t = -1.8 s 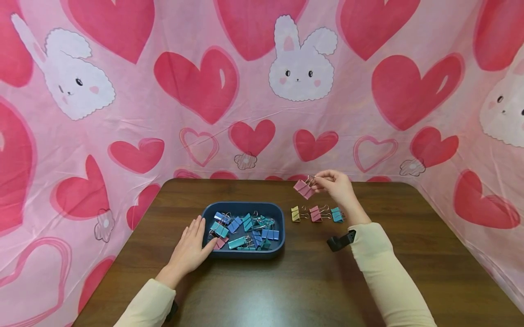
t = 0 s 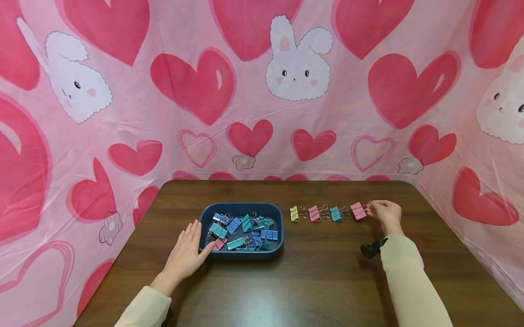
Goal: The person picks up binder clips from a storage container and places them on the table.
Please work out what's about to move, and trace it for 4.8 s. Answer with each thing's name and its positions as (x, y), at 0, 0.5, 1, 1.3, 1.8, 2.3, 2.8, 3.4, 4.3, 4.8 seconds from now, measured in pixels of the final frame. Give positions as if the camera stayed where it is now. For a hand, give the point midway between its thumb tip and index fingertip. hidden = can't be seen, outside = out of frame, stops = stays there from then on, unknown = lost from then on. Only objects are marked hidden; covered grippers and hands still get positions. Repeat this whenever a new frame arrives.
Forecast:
right hand: (374, 204) (373, 207) (375, 189) (360, 176) (319, 171) (276, 184) (246, 207) (233, 229) (233, 238) (234, 230)

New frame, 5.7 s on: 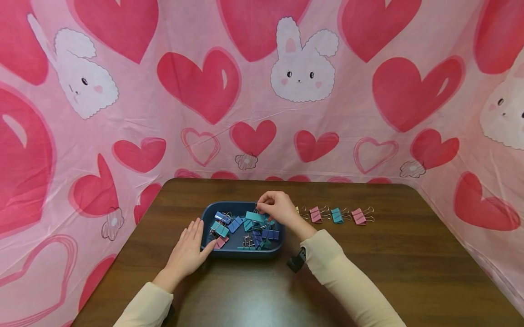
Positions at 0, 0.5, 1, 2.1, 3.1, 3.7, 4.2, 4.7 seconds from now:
teal binder clip: (255, 217) (277, 202) (305, 188) (366, 187) (382, 214) stops
right hand: (257, 207) (281, 192) (313, 177) (381, 179) (397, 210) (398, 220) stops

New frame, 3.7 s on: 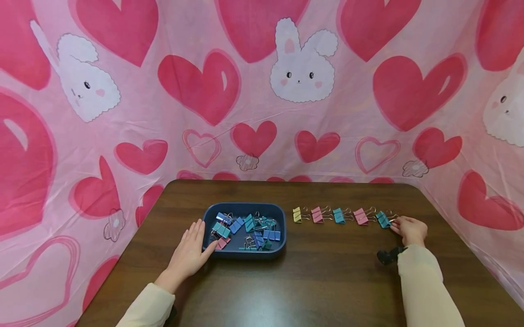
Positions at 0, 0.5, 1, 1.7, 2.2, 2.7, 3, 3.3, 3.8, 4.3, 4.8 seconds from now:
right hand: (400, 221) (399, 221) (396, 221) (394, 181) (353, 163) (306, 177) (280, 194) (260, 211) (247, 230) (244, 237) (243, 241)

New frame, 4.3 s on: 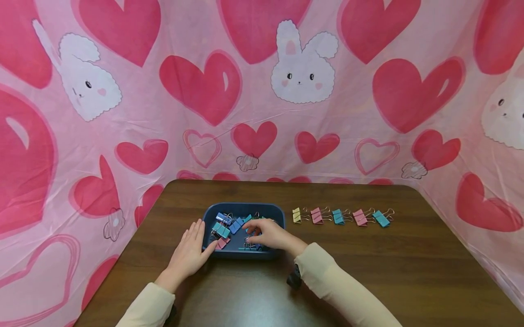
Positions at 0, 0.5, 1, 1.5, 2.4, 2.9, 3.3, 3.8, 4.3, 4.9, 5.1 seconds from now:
teal binder clip: (247, 249) (247, 249) (246, 249) (246, 244) (268, 226) (287, 223) (297, 226) (298, 231) stops
right hand: (243, 237) (242, 241) (242, 245) (242, 236) (274, 214) (297, 211) (307, 218) (308, 224) (308, 225) (314, 214) (311, 208)

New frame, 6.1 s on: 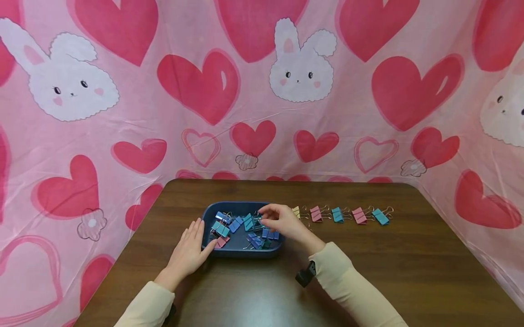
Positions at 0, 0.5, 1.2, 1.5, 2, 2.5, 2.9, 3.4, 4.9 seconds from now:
blue binder clip: (255, 241) (255, 241) (255, 242) (255, 243) (254, 244) (253, 242) (252, 237) (264, 221) (316, 226)
right hand: (259, 220) (248, 233) (245, 241) (244, 242) (245, 245) (251, 235) (255, 227) (271, 214) (330, 220)

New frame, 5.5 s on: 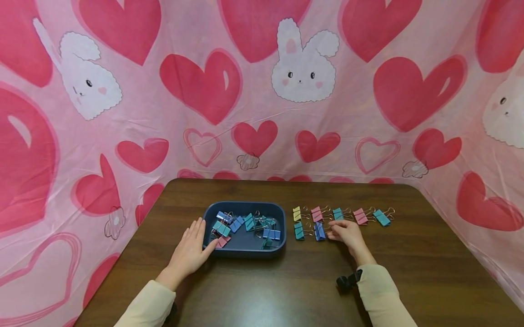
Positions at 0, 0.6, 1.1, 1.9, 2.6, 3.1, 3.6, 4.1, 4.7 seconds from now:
right hand: (333, 227) (333, 230) (336, 229) (326, 203) (286, 203) (266, 215) (259, 221) (261, 220) (268, 208)

